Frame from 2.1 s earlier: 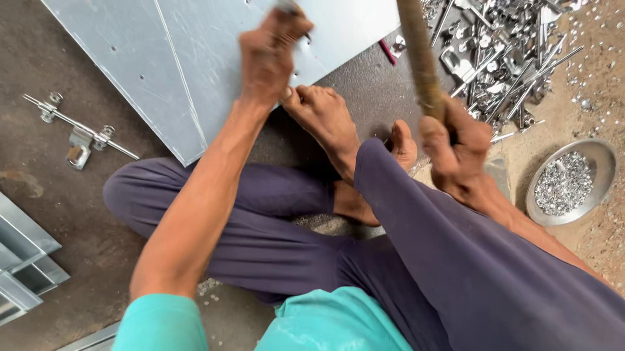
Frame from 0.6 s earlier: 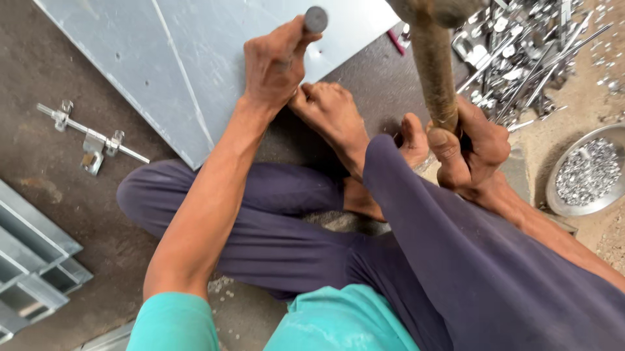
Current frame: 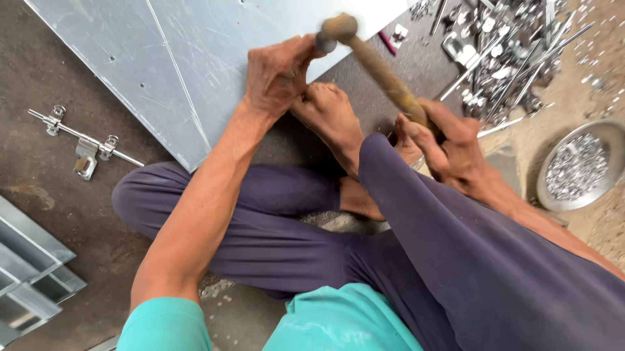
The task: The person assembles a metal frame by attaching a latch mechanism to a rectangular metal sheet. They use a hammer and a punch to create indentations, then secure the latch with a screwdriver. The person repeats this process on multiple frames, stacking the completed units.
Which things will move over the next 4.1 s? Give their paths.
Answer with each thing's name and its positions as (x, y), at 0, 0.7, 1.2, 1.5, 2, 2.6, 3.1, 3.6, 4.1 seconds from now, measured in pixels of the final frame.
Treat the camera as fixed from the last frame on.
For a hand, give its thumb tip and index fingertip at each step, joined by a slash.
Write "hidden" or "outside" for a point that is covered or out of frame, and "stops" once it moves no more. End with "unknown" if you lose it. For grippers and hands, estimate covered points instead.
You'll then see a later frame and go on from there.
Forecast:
wooden-handled hammer: (386, 78) outside (306, 66) (304, 60) (351, 20) (308, 38) outside (342, 28) (386, 100)
steel punch: (321, 47) (104, 126) (210, 41) (215, 40) (250, 24) (242, 10) (261, 1) outside (284, 143)
left hand: (316, 49)/(314, 40) (105, 131)/(104, 123) (185, 33)/(191, 52) (192, 33)/(201, 54) (221, 34)/(218, 27) (213, 28)/(215, 23) (243, 15)/(240, 3) (246, 11)/(247, 10) (258, 169)/(250, 163)
right hand: (427, 125)/(425, 120) (396, 53)/(412, 52) (321, 112)/(317, 90) (323, 111)/(320, 92) (343, 78)/(349, 82) (344, 97)/(348, 92) (412, 73)/(408, 77) (385, 94)/(387, 93) (423, 133)/(425, 118)

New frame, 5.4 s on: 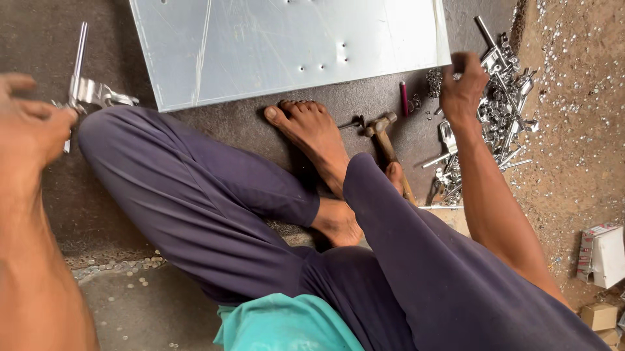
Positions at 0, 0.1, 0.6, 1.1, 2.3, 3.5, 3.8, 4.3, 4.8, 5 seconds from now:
latch bolt rod with hasp: (78, 88) (65, 92) (56, 76) (60, 109) (102, 92) stops
small metal latch bracket: hidden hidden (55, 94) (64, 126) (104, 159) (324, 93) (328, 99) (335, 108) (339, 108) (341, 113)
left hand: (69, 104)/(29, 75) (63, 114)/(23, 84) (46, 89)/(53, 94) (45, 108)/(49, 103) (91, 178)/(85, 166) (328, 113)/(325, 99) (325, 116)/(324, 103) (328, 121)/(328, 109) stops
right hand: (447, 64)/(449, 60) (426, 66)/(428, 60) (264, 125)/(261, 111) (264, 129)/(267, 117) (302, 119)/(300, 111) (336, 109)/(335, 102) (349, 107)/(348, 94) (353, 110)/(357, 104) (347, 110)/(348, 103) (344, 110)/(345, 103)

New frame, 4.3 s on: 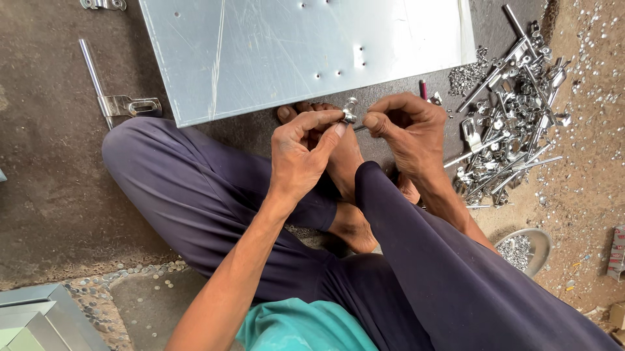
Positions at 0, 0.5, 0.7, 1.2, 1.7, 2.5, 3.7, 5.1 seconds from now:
rectangular sheet-metal tray: (311, 41) (311, 41) (311, 41) (311, 41) (311, 41) (311, 41) (333, 18) outside
small metal latch bracket: (349, 112) (353, 113) (354, 118) (337, 71) (339, 74) (335, 75) hidden hidden
left hand: (341, 128)/(341, 113) (343, 129)/(344, 117) (342, 129)/(346, 117) (326, 65)/(326, 61) (322, 70)/(324, 63) (329, 111)/(327, 113) (295, 108)/(296, 100) (320, 10)/(318, 19)
right hand: (368, 115)/(372, 108) (361, 115)/(362, 108) (358, 114)/(359, 107) (352, 65)/(355, 61) (350, 69)/(355, 60) (351, 98)/(340, 67) (392, 85)/(378, 84) (356, 47)/(361, 32)

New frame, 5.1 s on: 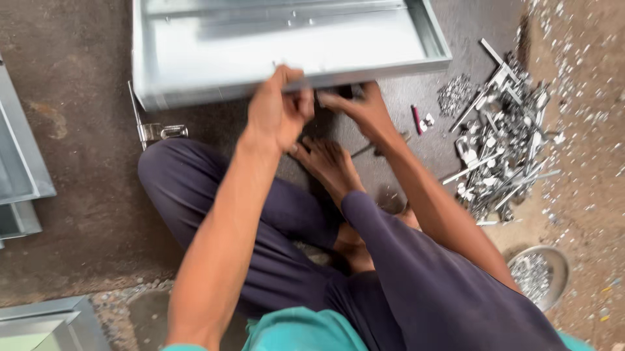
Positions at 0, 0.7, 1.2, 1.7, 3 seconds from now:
wooden-handled hammer: (368, 148) (368, 148) (389, 172) (399, 144) (395, 129)
rectangular sheet-metal tray: (288, 34) (295, 73) (288, 72) (279, 77) (283, 78)
left hand: (299, 65)/(300, 72) (311, 124)/(309, 118) (302, 113)/(301, 110) (304, 118)/(297, 108) (298, 119)/(286, 106)
right hand: (337, 91)/(342, 80) (388, 102)/(392, 104) (314, 179)/(303, 165) (413, 191)/(417, 180) (304, 171)/(292, 155)

